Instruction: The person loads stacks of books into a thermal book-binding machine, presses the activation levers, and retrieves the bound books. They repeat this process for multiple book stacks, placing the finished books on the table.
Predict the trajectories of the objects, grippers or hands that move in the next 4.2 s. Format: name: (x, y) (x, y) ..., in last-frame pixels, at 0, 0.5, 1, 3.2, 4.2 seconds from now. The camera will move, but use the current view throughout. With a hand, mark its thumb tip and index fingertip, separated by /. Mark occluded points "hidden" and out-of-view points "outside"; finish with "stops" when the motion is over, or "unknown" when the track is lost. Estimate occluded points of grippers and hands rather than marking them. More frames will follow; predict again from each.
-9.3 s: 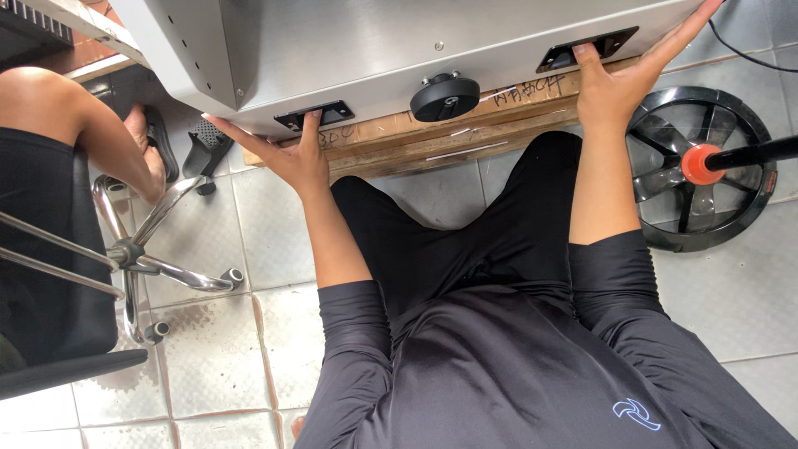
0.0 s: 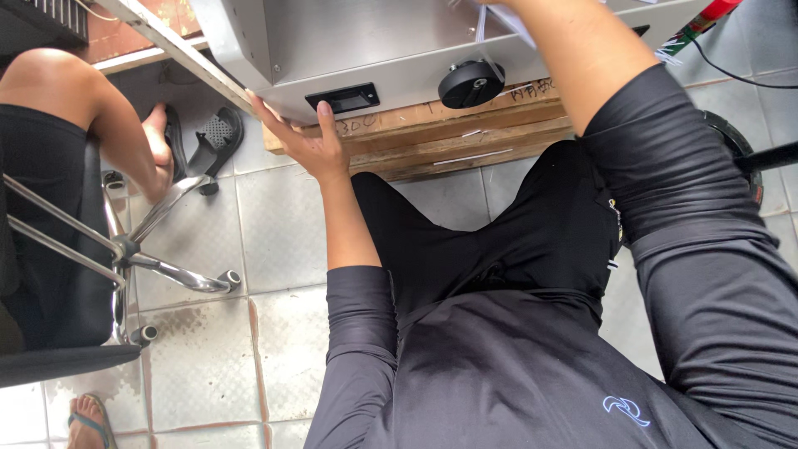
left hand: (324, 104)/(253, 96) (322, 105)/(251, 99) (321, 108)/(250, 102) (284, 144)/(213, 147) (346, 46)/(311, 39)

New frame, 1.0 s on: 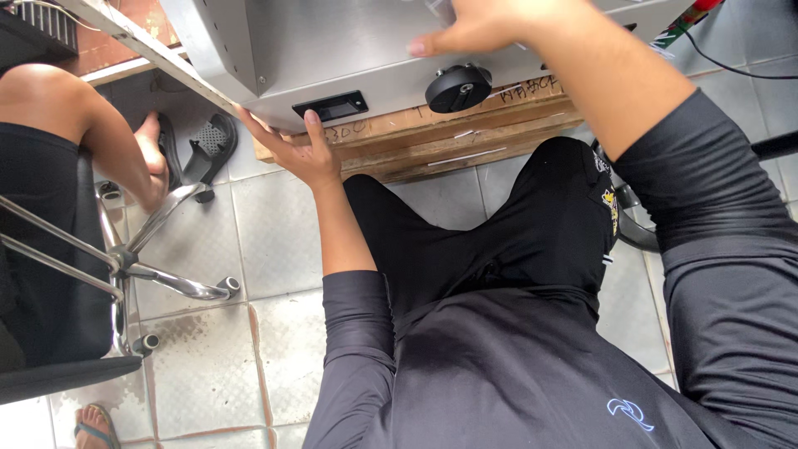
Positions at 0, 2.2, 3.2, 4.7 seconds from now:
left hand: (311, 112)/(239, 109) (275, 149)/(204, 155) (332, 49)/(296, 44) outside

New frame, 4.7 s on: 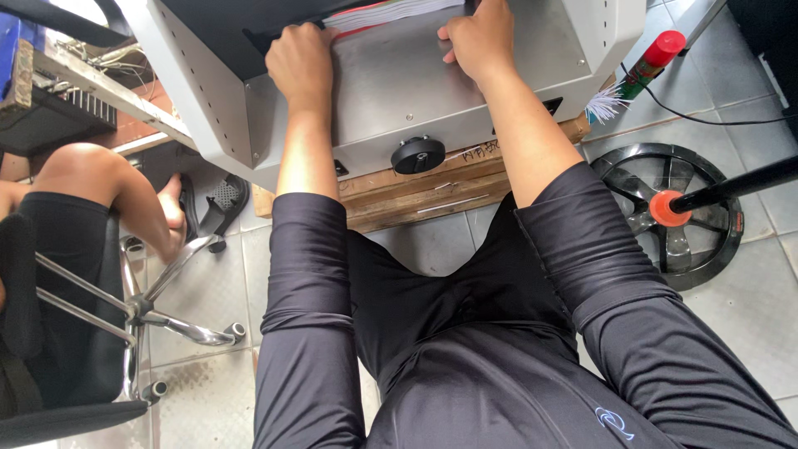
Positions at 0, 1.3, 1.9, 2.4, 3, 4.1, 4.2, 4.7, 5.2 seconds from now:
stack of green Writing IELTS books: (393, 12) (397, 54) (404, 83) (402, 88) (424, 135) hidden hidden hidden outside
left hand: (337, 28)/(313, 43) (337, 103)/(324, 90) (357, 158)/(335, 132) (351, 150)/(334, 137) (374, 206)/(389, 185) outside outside unknown
right hand: (455, 20)/outside (469, 79)/(476, 36) (479, 135)/(493, 82) (480, 114)/(477, 88) (524, 208)/(532, 183) outside outside unknown

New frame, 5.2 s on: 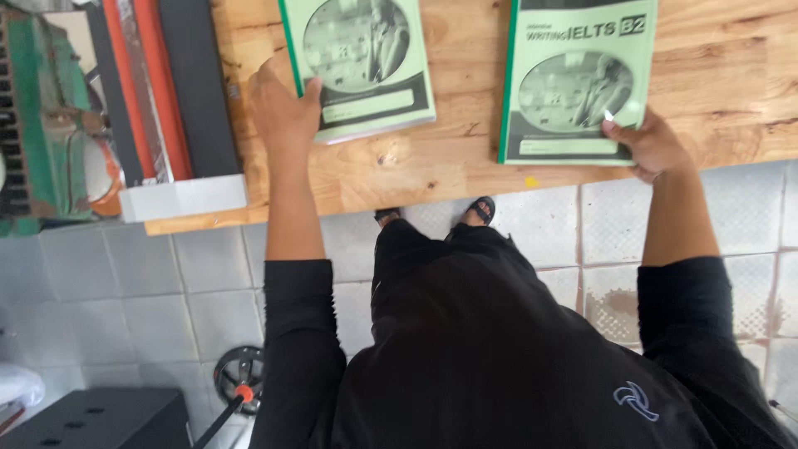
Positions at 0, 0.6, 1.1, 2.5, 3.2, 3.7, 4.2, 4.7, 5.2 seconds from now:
stack of green Writing IELTS books: (577, 75) (552, 110) stops
stack of green Speaking IELTS books: (357, 55) (365, 74) (381, 84) (399, 93) (400, 29) (402, 42) (383, 56) (366, 54) (337, 35)
left hand: (318, 79)/(277, 58) (332, 98)/(315, 88) (314, 67)/(315, 70) (346, 31)/(344, 43) (304, 68)/(272, 30) (334, 93)/(294, 46) (332, 96)/(311, 59) (331, 96)/(307, 61) (330, 78)/(301, 41)
right hand: (604, 122)/(605, 101) (438, 93)/(467, 50) (403, 98)/(429, 47) (404, 102)/(425, 53) (415, 58)/(426, 30) (404, 82)/(416, 42) (396, 95)/(406, 61) (390, 112)/(410, 68) (391, 106)/(408, 73)

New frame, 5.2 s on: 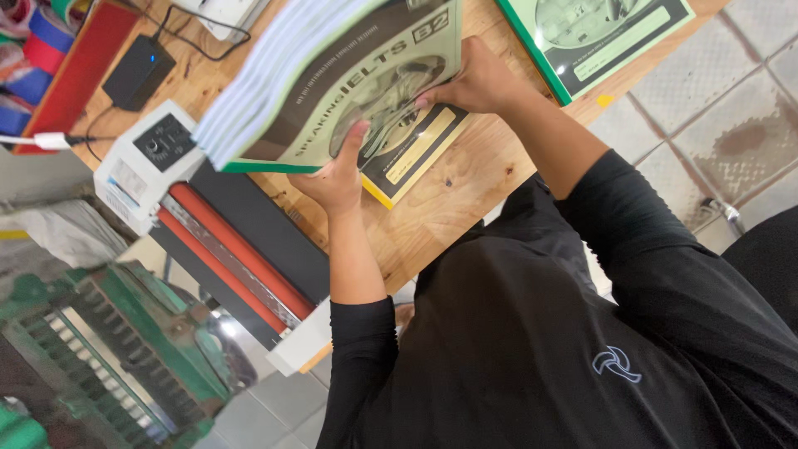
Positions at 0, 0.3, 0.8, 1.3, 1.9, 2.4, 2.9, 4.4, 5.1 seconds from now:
stack of green Speaking IELTS books: (343, 85) (416, 39) (705, 158) (751, 210) (656, 277) outside outside outside outside
left hand: (364, 122)/(323, 110) (452, 106)/(408, 69) (660, 205)/(666, 137) (687, 239)/(726, 192) (637, 292)/(707, 228) outside outside outside outside
right hand: (422, 108)/(418, 70) (551, 134)/(562, 93) (662, 281)/(696, 255) (642, 308)/(678, 301) (601, 370)/(647, 374) outside outside outside outside

